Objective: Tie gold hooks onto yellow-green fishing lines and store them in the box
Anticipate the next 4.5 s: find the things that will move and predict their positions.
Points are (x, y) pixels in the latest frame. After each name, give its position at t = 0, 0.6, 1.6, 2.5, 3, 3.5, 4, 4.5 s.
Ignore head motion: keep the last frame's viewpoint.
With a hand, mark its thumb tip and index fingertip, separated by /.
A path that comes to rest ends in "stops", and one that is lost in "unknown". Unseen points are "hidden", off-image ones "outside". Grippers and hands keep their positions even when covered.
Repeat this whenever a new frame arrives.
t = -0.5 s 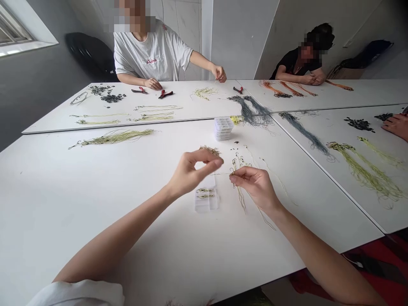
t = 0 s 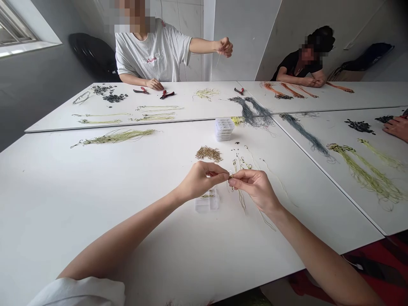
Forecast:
right hand: (231, 182)/(231, 184) (233, 178)/(232, 180) (230, 180)/(229, 182) (233, 173)/(233, 178) (234, 173)/(230, 176) (232, 175)/(228, 174) (233, 175)/(231, 177) (238, 171)/(235, 174)

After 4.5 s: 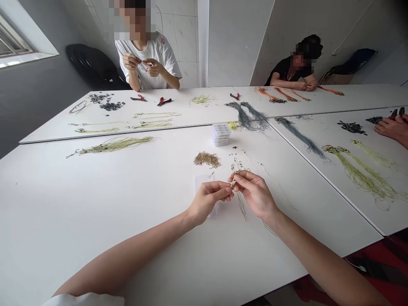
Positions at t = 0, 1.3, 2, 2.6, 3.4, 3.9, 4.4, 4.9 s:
left hand: (232, 189)/(235, 193) (229, 184)/(232, 195) (230, 186)/(233, 195) (225, 177)/(224, 184) (228, 181)/(226, 188) (226, 178)/(226, 186) (228, 182)/(230, 188) (233, 188)/(237, 196)
right hand: (237, 177)/(234, 180) (232, 181)/(228, 182) (238, 175)/(237, 179) (235, 183)/(234, 185) (230, 190)/(228, 192) (231, 190)/(231, 194) (234, 181)/(234, 185) (233, 182)/(232, 185)

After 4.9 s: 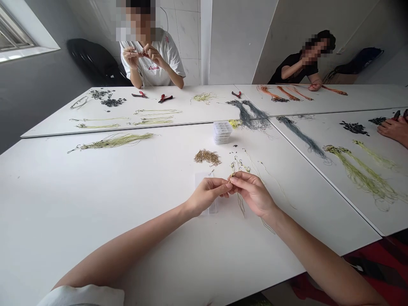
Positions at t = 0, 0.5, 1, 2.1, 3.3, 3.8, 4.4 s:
left hand: (233, 186)/(237, 194) (223, 173)/(225, 179) (220, 174)/(223, 166) (224, 179)/(229, 176) (229, 180)/(230, 186) stops

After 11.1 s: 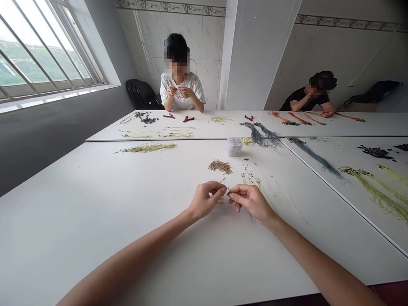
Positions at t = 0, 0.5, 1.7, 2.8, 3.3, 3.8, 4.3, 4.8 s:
left hand: (225, 188)/(227, 194) (229, 194)/(232, 200) (229, 193)/(229, 200) (230, 195)/(233, 196) (231, 194)/(233, 198) (231, 192)/(234, 194) stops

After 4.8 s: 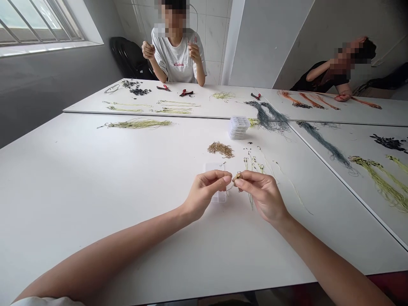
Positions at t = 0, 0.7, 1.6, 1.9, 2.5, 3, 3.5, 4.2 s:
left hand: (230, 179)/(233, 182) (232, 181)/(232, 188) (233, 182)/(240, 187) (234, 182)/(238, 194) (233, 181)/(234, 194) (233, 183)/(235, 196) (232, 184)/(234, 193) (232, 184)/(236, 196)

